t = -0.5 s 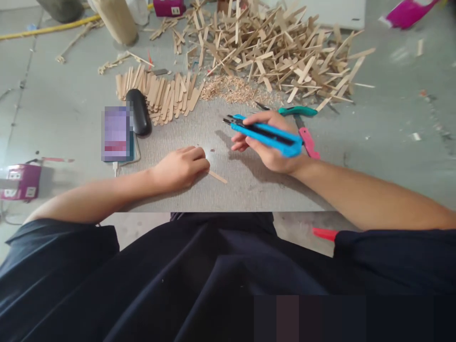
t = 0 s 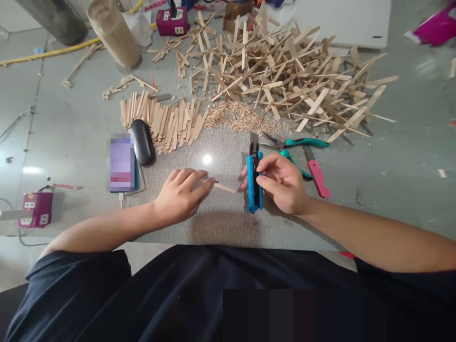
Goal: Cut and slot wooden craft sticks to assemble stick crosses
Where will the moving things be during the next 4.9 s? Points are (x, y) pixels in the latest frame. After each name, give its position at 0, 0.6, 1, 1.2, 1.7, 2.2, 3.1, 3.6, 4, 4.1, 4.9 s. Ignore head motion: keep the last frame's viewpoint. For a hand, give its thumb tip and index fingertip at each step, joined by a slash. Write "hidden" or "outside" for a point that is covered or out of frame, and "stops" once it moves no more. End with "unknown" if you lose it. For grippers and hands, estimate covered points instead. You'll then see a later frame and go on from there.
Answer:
blue utility knife: (254, 178) (241, 180) (255, 175) (251, 186) (275, 190) (265, 198) (260, 182) (250, 203) (240, 222) (240, 219) (257, 201)
wooden craft stick: (223, 187) (214, 180) (213, 173) (213, 172) (213, 173) (215, 173) (216, 173) (212, 171) stops
left hand: (205, 191)/(212, 184) (213, 224)/(216, 186) (211, 219)/(217, 178) (210, 217)/(218, 178) (208, 216)/(219, 180) (207, 215)/(222, 179) (209, 212)/(218, 179) (210, 213)/(205, 193) (213, 216)/(202, 201) (215, 213)/(201, 201) (207, 204)/(195, 187)
right hand: (253, 178)/(259, 174) (226, 189)/(241, 183) (245, 174)/(246, 168) (251, 178)/(240, 158) (241, 186)/(232, 175) (221, 184)/(218, 183) (219, 175)/(225, 167) unknown

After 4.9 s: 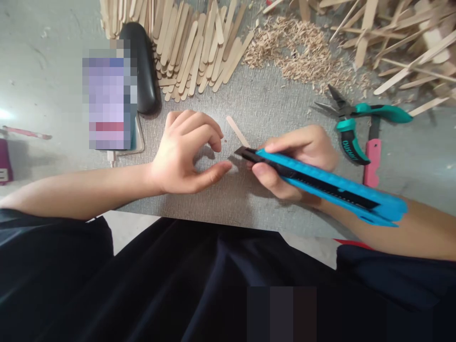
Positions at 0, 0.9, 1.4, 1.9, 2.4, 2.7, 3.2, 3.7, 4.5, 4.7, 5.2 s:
blue utility knife: (321, 184) (334, 156) (330, 162) (324, 169) (388, 207) (393, 181) (395, 149) (406, 147) (391, 140) (388, 141) (405, 138)
wooden craft stick: (240, 136) (241, 138) (241, 138) (241, 135) (272, 123) (275, 109) (273, 111) (271, 114) (261, 136) (265, 139) (268, 130)
left hand: (233, 179)/(216, 154) (223, 191)/(253, 150) (223, 190)/(255, 150) (224, 180)/(243, 154) (301, 147)/(280, 159) (299, 134)/(277, 151) (288, 138)/(277, 153) (283, 141)/(265, 159) (254, 168)/(257, 146) (261, 167)/(260, 140) (264, 176)/(260, 150)
right hand: (250, 164)/(260, 154) (257, 143)/(255, 140) (256, 146)/(250, 146) (256, 144)/(251, 145) (293, 170)/(304, 153) (304, 148)/(319, 129) (293, 144)/(307, 121) (308, 135)/(317, 113) (311, 107)/(306, 104) (308, 107)/(306, 102) (313, 111)/(312, 97)

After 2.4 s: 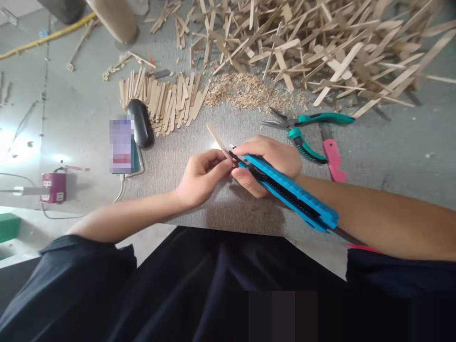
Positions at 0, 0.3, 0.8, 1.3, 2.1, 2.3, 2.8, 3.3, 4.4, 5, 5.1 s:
blue utility knife: (285, 192) (287, 173) (282, 151) (286, 149) (292, 145) (291, 146) (291, 143) (286, 145) (277, 153) (277, 159) (274, 163)
wooden craft stick: (220, 143) (223, 134) (220, 136) (223, 137) (226, 152) (230, 154) (230, 147) (219, 151) (227, 155) stops
left hand: (236, 157)/(232, 167) (239, 148)/(230, 162) (231, 152)/(226, 164) (232, 154)/(224, 169) (225, 178)/(223, 160) (230, 176)/(226, 155) (232, 183)/(227, 163) (221, 184)/(223, 163) (220, 197)/(234, 167) (221, 196)/(236, 162) (221, 194)/(237, 161)
right hand: (226, 173)/(227, 161) (233, 157)/(235, 145) (232, 156)/(234, 140) (240, 148)/(238, 135) (239, 131)/(240, 128) (238, 130)/(240, 127) (240, 133)/(240, 124) (235, 141)/(234, 140) (231, 153)/(227, 151) (232, 154)/(226, 153) (231, 156)/(225, 155)

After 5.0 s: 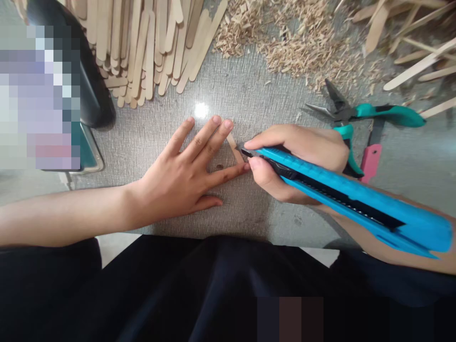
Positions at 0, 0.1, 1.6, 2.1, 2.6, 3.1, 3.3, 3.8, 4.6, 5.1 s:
blue utility knife: (346, 198) (338, 203) (300, 215) (303, 211) (329, 190) (333, 187) (323, 191) (313, 202) (317, 210) (330, 184)
wooden craft stick: (234, 146) (234, 146) (225, 132) (224, 127) (227, 125) (234, 123) (233, 122) (232, 125) (232, 129) (232, 125)
left hand: (218, 199)/(247, 161) (218, 198)/(248, 160) (241, 177)/(230, 171) (243, 169)/(225, 173) (251, 172)/(231, 172) (252, 167)/(229, 170) (248, 165)/(229, 168) (237, 170)/(225, 171) (226, 168)/(221, 170) (243, 171)/(221, 173)
right hand: (250, 157)/(243, 157) (249, 161)/(241, 161) (246, 232)/(232, 155) (251, 211)/(236, 146) (269, 201)/(255, 134) (262, 185)/(248, 131) (256, 185)/(245, 140) (247, 186)/(241, 147) (236, 185)/(237, 154) (259, 178)/(247, 137)

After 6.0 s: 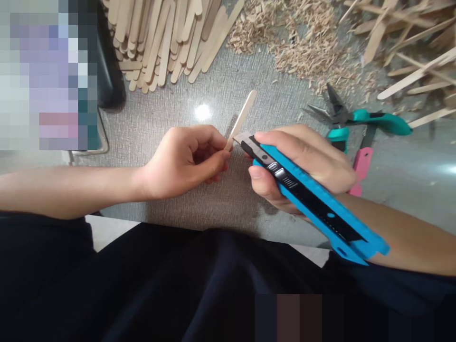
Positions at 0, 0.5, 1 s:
blue utility knife: (310, 198) (328, 167) (331, 160)
wooden craft stick: (241, 121) (243, 112) (247, 112)
left hand: (233, 161)/(225, 162) (259, 160)/(224, 161) (262, 161)/(228, 160)
right hand: (243, 170)/(245, 138) (264, 167)/(264, 121) (267, 163)/(260, 124)

